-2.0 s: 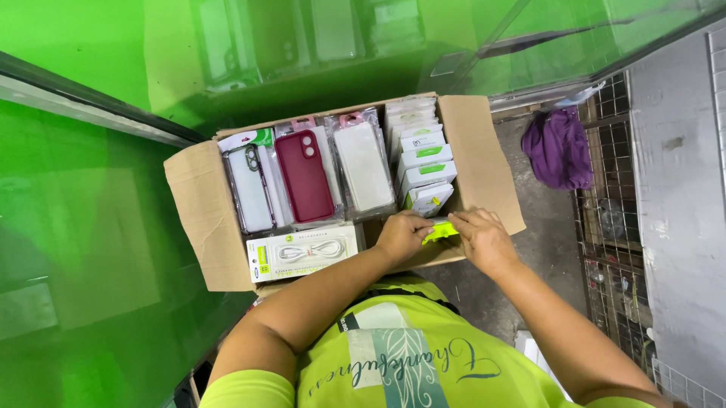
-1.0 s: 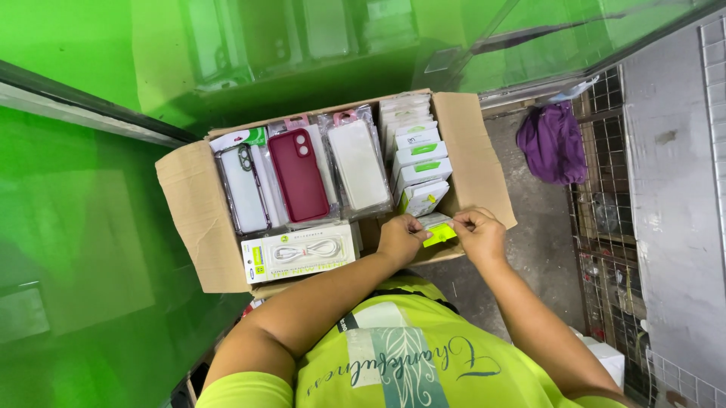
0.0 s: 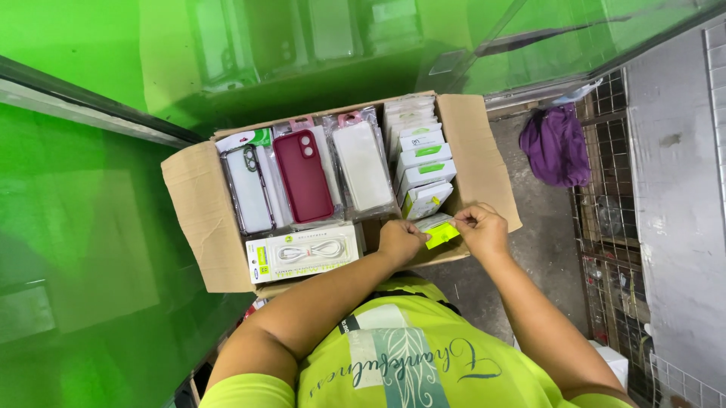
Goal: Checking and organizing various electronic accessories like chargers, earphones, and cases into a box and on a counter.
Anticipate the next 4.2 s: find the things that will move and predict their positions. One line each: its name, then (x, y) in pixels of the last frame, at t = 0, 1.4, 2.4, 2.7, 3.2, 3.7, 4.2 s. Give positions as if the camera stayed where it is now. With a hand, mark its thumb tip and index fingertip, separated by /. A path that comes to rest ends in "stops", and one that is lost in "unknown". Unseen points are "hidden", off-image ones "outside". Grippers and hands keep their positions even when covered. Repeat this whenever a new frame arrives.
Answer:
lime green and white accessory box: (438, 231) (442, 230) (441, 217) (438, 221) (433, 224) (433, 220) (418, 256)
left hand: (428, 237)/(419, 240) (433, 239)/(429, 235) (426, 215)/(421, 216) (428, 238)/(423, 221) (421, 232)/(423, 212) (421, 234)/(415, 221) unknown
right hand: (453, 221)/(458, 217) (456, 220)/(463, 217) (456, 207)/(460, 203) (456, 209)/(455, 205) (451, 233)/(442, 209) (456, 219)/(444, 206) outside

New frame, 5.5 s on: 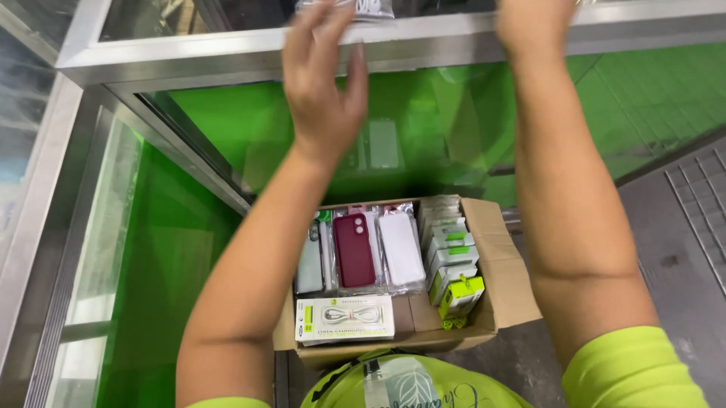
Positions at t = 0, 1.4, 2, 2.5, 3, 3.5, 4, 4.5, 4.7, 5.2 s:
clear bag of black earphones: hidden (357, 252) (391, 260) (380, 251) (386, 258) (413, 274) (394, 277) (385, 291) (356, 282) (360, 292)
left hand: (357, 54)/(348, 19) (329, 250)/(347, 238) (371, 269)/(373, 252) (342, 259)/(369, 241) (362, 264)/(365, 242) (361, 284)/(363, 278) (317, 260)/(351, 236) (307, 276)/(359, 228) (291, 282)/(318, 221) (328, 327)/(313, 227)
right hand: outside (431, 290)/(429, 279) (446, 288)/(442, 278) (455, 277)/(451, 271) (453, 281)/(451, 272) (465, 279)/(467, 267) (473, 314)/(458, 303) (443, 351)/(429, 338) (440, 331)/(436, 324) (445, 280)/(403, 281)

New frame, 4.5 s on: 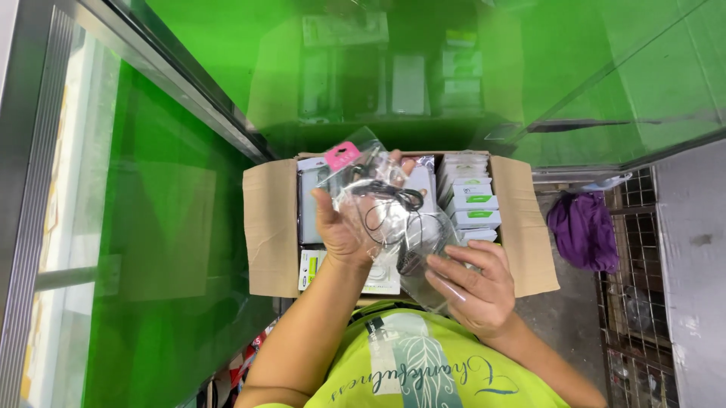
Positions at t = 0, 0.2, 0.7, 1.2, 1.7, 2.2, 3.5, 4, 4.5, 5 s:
clear bag of black earphones: (391, 218) (361, 205) (365, 215) (377, 227) (367, 184) (386, 163) (359, 169) (430, 183) (437, 196) (444, 199)
left hand: (309, 192)/(370, 149) (292, 194)/(325, 136) (327, 235)/(320, 136) (357, 270)/(334, 146) (332, 189)/(357, 116) (382, 212)/(383, 93) (325, 174)/(326, 109) (412, 201)/(391, 155) (413, 197)/(411, 193) (417, 204)/(418, 195)
right hand: (445, 285)/(433, 270) (444, 266)/(442, 258) (456, 217)/(411, 213) (456, 219)/(407, 214) (461, 201)/(408, 196) (477, 171)/(416, 158) (461, 189)/(427, 170) (460, 196)/(445, 173) (472, 199)/(476, 171) (483, 197)/(481, 193)

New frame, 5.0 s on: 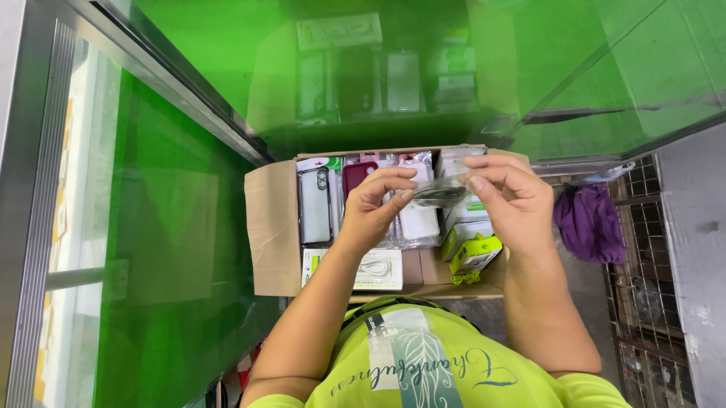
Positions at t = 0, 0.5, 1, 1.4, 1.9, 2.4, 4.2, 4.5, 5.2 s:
clear bag of black earphones: (437, 190) (413, 196) (434, 186) (423, 192) (424, 193) (440, 206) (417, 271) stops
left hand: (411, 197)/(412, 188) (389, 175)/(388, 166) (408, 194)/(414, 179) (404, 195)/(398, 180) (388, 186)/(381, 177) (424, 234)/(416, 215) outside outside outside
right hand: (474, 186)/(472, 182) (454, 185)/(462, 157) (460, 187)/(470, 165) (449, 200)/(445, 181) (466, 196)/(461, 161) (455, 210)/(457, 184) unknown

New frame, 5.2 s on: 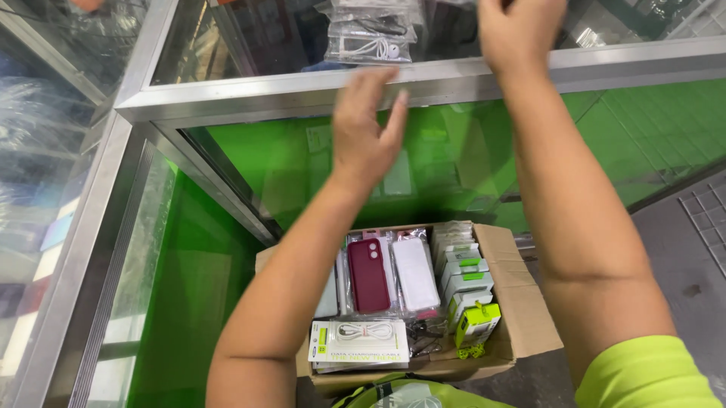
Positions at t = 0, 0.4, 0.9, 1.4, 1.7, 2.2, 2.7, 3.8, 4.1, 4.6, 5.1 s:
clear bag of white earphones: (442, 125) (487, 212) (473, 295) (421, 282) (413, 285) (386, 327) (426, 273) (466, 302) (469, 303) (457, 312) (460, 326)
left hand: (401, 98)/(395, 69) (457, 211)/(470, 183) (456, 295)/(456, 277) (402, 278)/(398, 261) (388, 277)/(388, 261) (363, 287)/(387, 284) (411, 284)/(397, 259) (465, 344)/(459, 323) (452, 338)/(452, 333) (441, 336)/(437, 334) (440, 349)/(424, 303)

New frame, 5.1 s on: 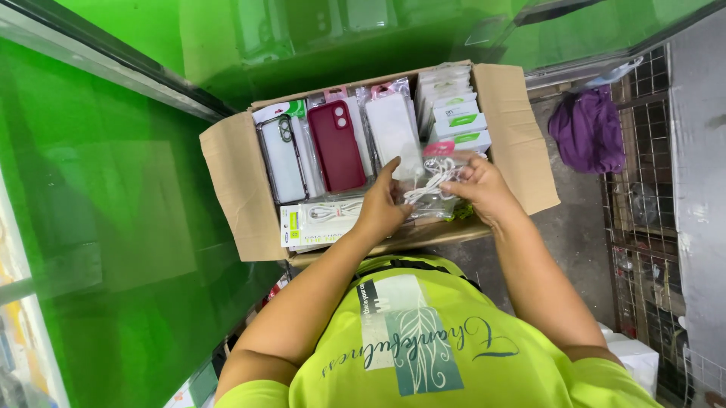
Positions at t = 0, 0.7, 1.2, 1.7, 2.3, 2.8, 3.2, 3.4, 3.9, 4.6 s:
clear bag of white earphones: (437, 181) (414, 206) (406, 237) stops
clear bag of white earphones: hidden hidden hidden outside outside (433, 76) (438, 139) (427, 206) (449, 263) (434, 171)
left hand: (413, 207)/(397, 159) (401, 199)/(401, 179) (332, 125)/(322, 97) outside outside (398, 140)/(362, 54) (401, 194)/(392, 147) (362, 204)/(385, 162) (350, 221)/(385, 176) (404, 205)/(402, 151)
right hand: (444, 187)/(449, 156) (423, 211)/(427, 198) (429, 193)/(436, 168) outside outside (475, 180)/(504, 131) (455, 180)/(464, 147) (458, 208)/(461, 200) (452, 224)/(446, 213) (450, 184)/(459, 141)

